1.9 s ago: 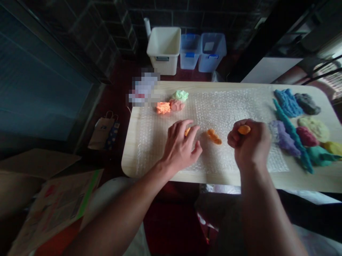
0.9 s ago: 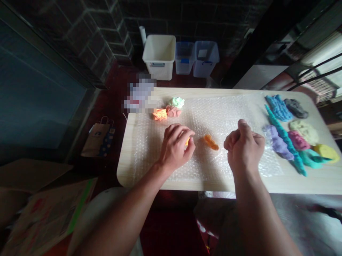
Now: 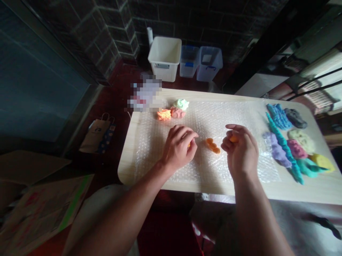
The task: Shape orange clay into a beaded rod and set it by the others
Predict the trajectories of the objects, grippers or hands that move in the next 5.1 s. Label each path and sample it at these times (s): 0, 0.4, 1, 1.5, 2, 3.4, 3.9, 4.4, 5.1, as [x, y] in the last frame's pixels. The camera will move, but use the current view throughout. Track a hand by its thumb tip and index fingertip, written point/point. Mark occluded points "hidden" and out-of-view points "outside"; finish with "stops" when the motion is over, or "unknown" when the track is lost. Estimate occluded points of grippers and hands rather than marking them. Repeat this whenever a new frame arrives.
small orange clay ball: [234, 139] [229, 135] [221, 140] [185, 139] hidden hidden hidden hidden hidden
left hand: [193, 140]/[198, 140] [192, 140]/[198, 140] [200, 137]/[205, 139] [186, 117]/[191, 133] [183, 118]/[179, 142] [189, 115]/[186, 140] [193, 119]/[196, 131] [194, 123]/[183, 142] [201, 128]/[201, 128]
right hand: [231, 129]/[227, 128] [228, 126]/[222, 131] [229, 132]/[219, 141] [215, 137]/[216, 125] [225, 132]/[218, 130] [215, 130]/[208, 137] [213, 130]/[206, 138] stops

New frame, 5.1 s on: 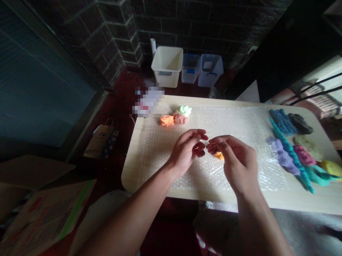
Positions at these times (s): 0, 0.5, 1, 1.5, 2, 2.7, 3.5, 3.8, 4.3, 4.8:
small orange clay ball: hidden hidden [187, 144] [190, 143] [193, 141] [198, 138] [191, 142] [188, 143] [228, 138] [231, 143]
left hand: [204, 135]/[204, 134] [194, 123]/[188, 151] [189, 120]/[191, 148] [192, 133]/[192, 141] [195, 125]/[206, 135] [200, 130]/[206, 134] [195, 129]/[184, 148] [190, 123]/[200, 134] [187, 121]/[202, 127] [176, 123]/[185, 132]
right hand: [215, 138]/[208, 144] [216, 137]/[210, 143] [216, 137]/[211, 142] [218, 137]/[213, 138] [218, 137]/[213, 140] [220, 136]/[217, 137] [217, 137]/[212, 139] [213, 140]/[210, 140] [225, 144]/[218, 138] [216, 157]/[223, 155]

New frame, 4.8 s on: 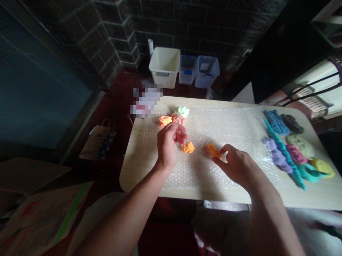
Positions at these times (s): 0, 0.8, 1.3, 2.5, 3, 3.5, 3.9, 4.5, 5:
beaded orange clay rod: [214, 151] [199, 141] [195, 139] [193, 136] [197, 137] [200, 138] stops
small orange clay ball: [227, 143] [233, 152] [227, 149] [221, 136] [214, 137] [213, 138] [212, 140] stops
left hand: [175, 124]/[183, 132] [211, 146]/[206, 138] [206, 140]/[202, 135] [205, 139]/[200, 133] [208, 141]/[203, 134] [209, 142]/[204, 135] [209, 143]/[204, 136] stops
right hand: [213, 156]/[220, 155] [213, 149]/[215, 141] [235, 137]/[228, 145] [224, 136]/[222, 132] [214, 142]/[217, 132] [213, 144]/[215, 135] [213, 145]/[213, 136] [213, 145]/[212, 137] [216, 142]/[218, 132]

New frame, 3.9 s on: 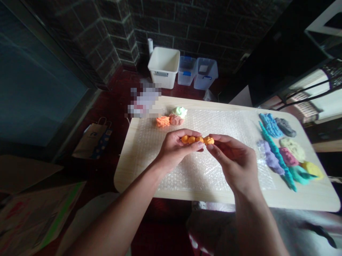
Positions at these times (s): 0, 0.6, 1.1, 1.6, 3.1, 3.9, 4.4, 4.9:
beaded orange clay rod: [197, 140] [197, 140] [198, 141] [197, 140] [207, 139] hidden hidden hidden
orange clay lump: hidden hidden hidden hidden [187, 141] [201, 141] [197, 145] [197, 145]
left hand: [206, 144]/[201, 137] [206, 145]/[201, 137] [206, 146]/[202, 138] [206, 146]/[200, 137] [190, 145]/[191, 133] [202, 145]/[201, 140] [203, 148]/[200, 143] [197, 140]/[197, 143]
right hand: [210, 147]/[209, 137] [209, 146]/[209, 138] [213, 144]/[214, 133] [209, 145]/[209, 137] [214, 144]/[215, 141] [202, 149]/[197, 138] [199, 148]/[199, 144] [197, 152]/[195, 143]

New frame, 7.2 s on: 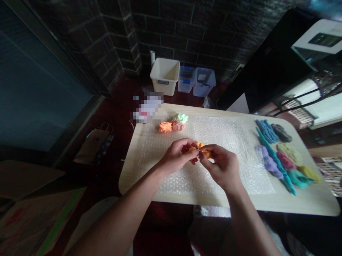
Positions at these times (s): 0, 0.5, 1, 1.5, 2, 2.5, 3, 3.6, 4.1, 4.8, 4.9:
orange clay lump: [193, 149] [186, 153] [186, 148] [184, 146] [184, 146] [184, 146] [184, 146] [184, 148] [190, 152] [191, 145] [180, 138]
small orange clay ball: hidden hidden [237, 151] [216, 148] [200, 152] hidden hidden [170, 137] [181, 145] [176, 146] [176, 146]
left hand: [202, 153]/[200, 152] [193, 148]/[192, 149] [188, 150]/[191, 147] [188, 143]/[187, 137] [186, 137]/[194, 143] [184, 135]/[181, 153] [179, 131]/[184, 134] [174, 134]/[174, 129] [193, 143]/[193, 143] [189, 136]/[188, 145] [178, 129]/[181, 140]
right hand: [197, 155]/[198, 152] [215, 145]/[216, 146] [235, 142]/[232, 146] [217, 148]/[217, 137] [195, 155]/[192, 139] [236, 143]/[233, 135] [246, 139]/[242, 140] [189, 154]/[182, 142] [195, 148]/[191, 147] [193, 150]/[196, 152] [197, 150]/[199, 152]

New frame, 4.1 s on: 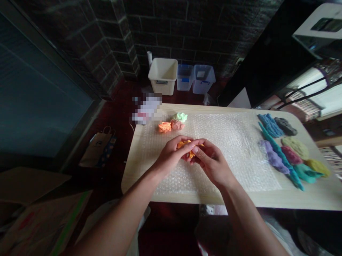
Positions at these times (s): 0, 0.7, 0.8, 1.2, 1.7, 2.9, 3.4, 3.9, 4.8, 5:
orange clay lump: [189, 151] [190, 144] [179, 138] [180, 142] [178, 143] [183, 154] [183, 154] [183, 154] [192, 150] [193, 150]
small orange clay ball: [181, 144] [176, 146] [176, 146] [183, 150] hidden [170, 144] [170, 146] [173, 147] [178, 149] [178, 149]
left hand: [193, 142]/[193, 142] [189, 135]/[188, 144] [177, 129]/[180, 139] [176, 136]/[185, 142] [177, 132]/[179, 148] [175, 133]/[177, 131] [165, 124]/[175, 137] [162, 130]/[158, 145] [193, 154]/[196, 146] [193, 152]/[196, 148]
right hand: [194, 147]/[191, 146] [193, 149]/[196, 151] [196, 148]/[199, 151] [187, 153]/[179, 150] [186, 158]/[184, 142] [198, 152]/[195, 148] [225, 137]/[219, 137] [228, 137]/[221, 138] [193, 156]/[191, 150] [193, 156]/[191, 149]

